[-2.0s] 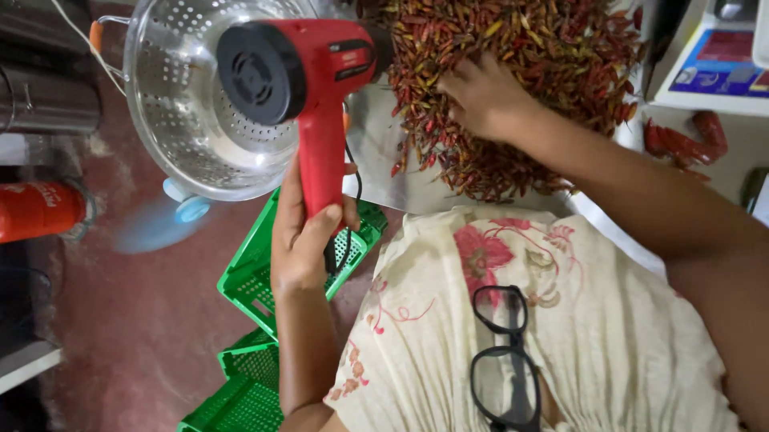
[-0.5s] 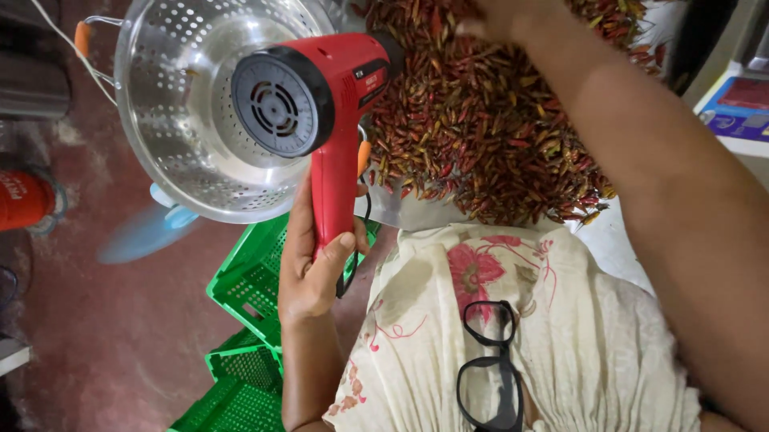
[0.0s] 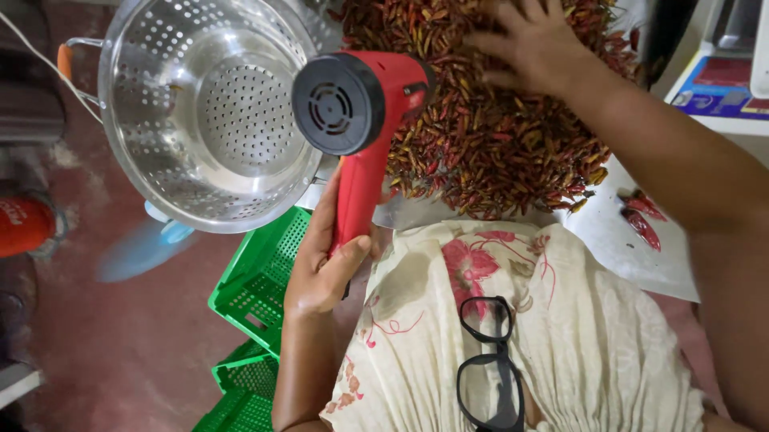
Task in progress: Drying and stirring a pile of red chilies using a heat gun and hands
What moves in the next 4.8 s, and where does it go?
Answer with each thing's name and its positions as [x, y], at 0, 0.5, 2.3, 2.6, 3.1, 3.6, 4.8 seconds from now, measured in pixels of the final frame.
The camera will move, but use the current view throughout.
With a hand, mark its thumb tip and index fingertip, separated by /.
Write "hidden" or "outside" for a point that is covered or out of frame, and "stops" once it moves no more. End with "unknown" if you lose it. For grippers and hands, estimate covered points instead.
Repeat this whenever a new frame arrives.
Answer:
red heat gun: [367, 118] [386, 87] [348, 107] [329, 107] [439, 59] [437, 132] [598, 165]
pile of small red chilies: [487, 102] [512, 98] [493, 91] [494, 85] [558, 86] [535, 109] [568, 130]
left hand: [364, 237]/[342, 167] [385, 218]/[361, 137] [361, 240]/[324, 170] [346, 239]/[309, 179] [421, 201]/[398, 114] [416, 263]/[396, 184] [526, 266]/[543, 187]
right hand: [485, 77]/[466, 36] [547, 48]/outside [468, 23]/outside [456, 79]/[431, 53] [589, 152]/[586, 122] [518, 160]/[507, 115] [673, 196]/[661, 187]

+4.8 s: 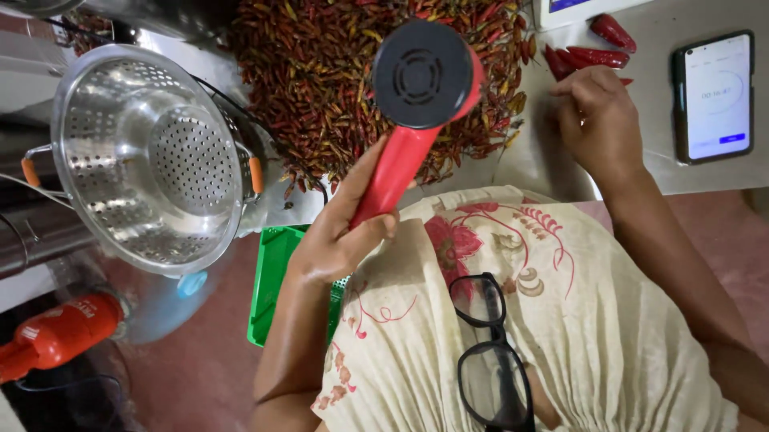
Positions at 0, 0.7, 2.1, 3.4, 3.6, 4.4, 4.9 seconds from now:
red heat gun: [418, 102] [362, 142] [396, 104] [359, 111] [379, 77] [260, 79] [239, 89]
pile of small red chilies: [373, 82] [369, 87] [373, 83] [373, 83] [379, 54] [351, 20] [349, 37]
left hand: [391, 219]/[384, 141] [355, 247]/[338, 178] [369, 216]/[363, 142] [338, 224]/[327, 154] [357, 197]/[344, 122] [278, 199]/[246, 134] [268, 210]/[231, 146]
right hand: [572, 99]/[556, 95] [512, 119]/[502, 108] [563, 96]/[547, 93] [571, 114]/[567, 105] [518, 126]/[512, 101] [403, 78]/[404, 43] [383, 84]/[366, 62]

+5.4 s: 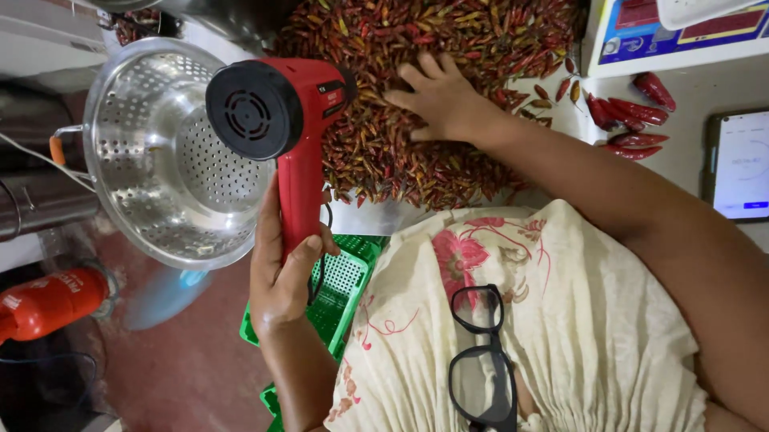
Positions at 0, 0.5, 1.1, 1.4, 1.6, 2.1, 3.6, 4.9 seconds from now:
red heat gun: [292, 122] [314, 138] [321, 110] [335, 98] [339, 95] [308, 89] [508, 50] [240, 141]
pile of small red chilies: [421, 86] [413, 98] [428, 92] [442, 89] [429, 86] [432, 85] [450, 76] [384, 106]
left hand: [315, 237]/[279, 175] [324, 249]/[293, 187] [333, 229]/[299, 159] [343, 221]/[312, 152] [347, 219]/[314, 148] [331, 216]/[293, 146] [470, 174]/[467, 86] [277, 251]/[241, 192]
right hand: [413, 137]/[386, 94] [492, 48]/[494, 5] [473, 82]/[461, 45] [483, 68]/[508, 17] [427, 118]/[437, 62] [427, 41]/[423, 18] [604, 91]/[597, 79] [379, 94]/[367, 29]

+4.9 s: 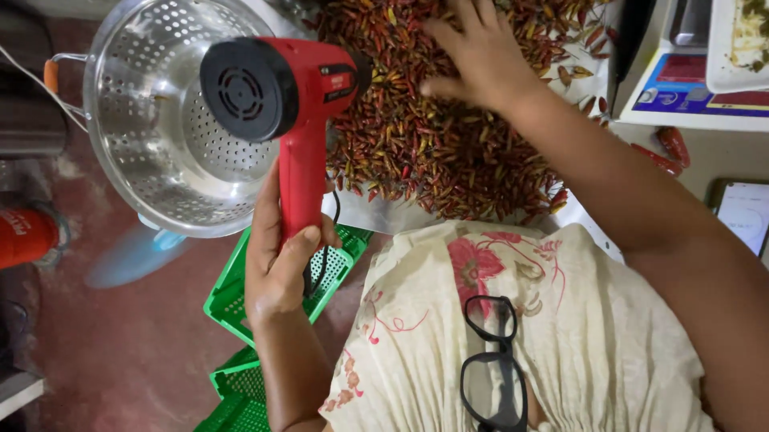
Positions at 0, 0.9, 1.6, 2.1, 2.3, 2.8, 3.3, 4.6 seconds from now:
red heat gun: [297, 106] [291, 72] [293, 48] [293, 67] [301, 76] [293, 89] [301, 96] outside
pile of small red chilies: [451, 102] [451, 100] [459, 68] [444, 64] [443, 70] [440, 83] [452, 82] [468, 73]
left hand: [312, 228]/[284, 160] [313, 205]/[276, 130] [320, 180]/[277, 107] [316, 189]/[283, 130] [322, 202]/[288, 131] [311, 219]/[280, 150] [314, 216]/[286, 151] [335, 138]/[307, 66]
right hand: [421, 90]/[425, 22] [440, 57]/[428, 9] outside [421, 38]/[416, 5] unknown

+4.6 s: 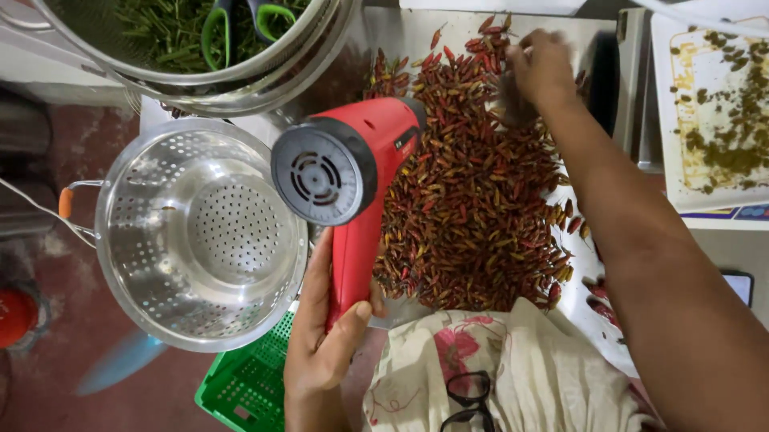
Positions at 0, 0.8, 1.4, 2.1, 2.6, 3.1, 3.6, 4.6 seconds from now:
red heat gun: [354, 178] [359, 193] [395, 172] [376, 189] [438, 174] [428, 173] [364, 219] [346, 221]
pile of small red chilies: [463, 186] [463, 192] [469, 195] [466, 198] [451, 199] [452, 198] [452, 189] [446, 188]
left hand: [362, 305]/[331, 232] [368, 315]/[330, 245] [397, 311]/[359, 227] [389, 330]/[350, 243] [430, 292]/[407, 212] [422, 290]/[393, 211] [374, 335]/[340, 265] [358, 333]/[326, 265]
right hand: [510, 47]/[525, 45] [454, 93]/[449, 96] [506, 90]/[489, 79] [494, 117]/[476, 108] [505, 213]/[511, 178] [514, 203]/[514, 183] [465, 98]/[450, 98] [447, 92]/[442, 91]

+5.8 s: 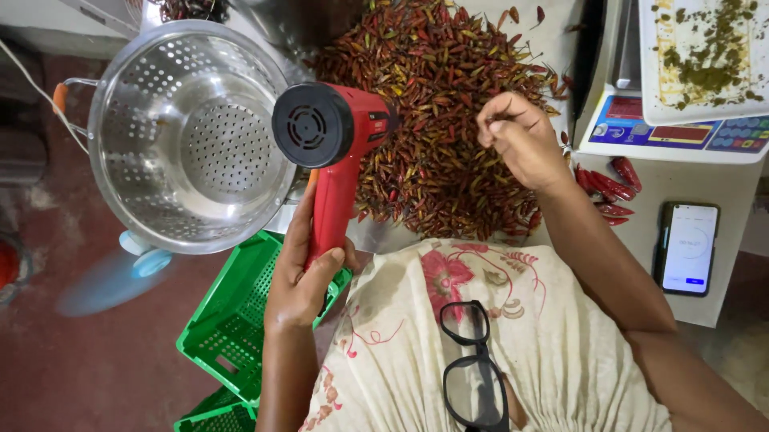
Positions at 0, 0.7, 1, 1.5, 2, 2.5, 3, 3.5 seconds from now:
red heat gun: [336, 142] [322, 129] [322, 132] [306, 135] [293, 152] [284, 139] [281, 151] [283, 149]
left hand: [341, 253]/[316, 187] [327, 244]/[300, 177] [328, 244]/[303, 177] [315, 246]/[289, 184] [300, 238]/[281, 179] [293, 232]/[271, 175] [291, 241]/[270, 185] [290, 241]/[271, 182]
right hand: [491, 126]/[483, 115] [486, 129]/[494, 120] [479, 127]/[486, 119] [476, 102]/[476, 91] [417, 19]/[423, 18] [423, 15]/[422, 26] [416, 20]/[422, 29] [393, 41]/[393, 45]

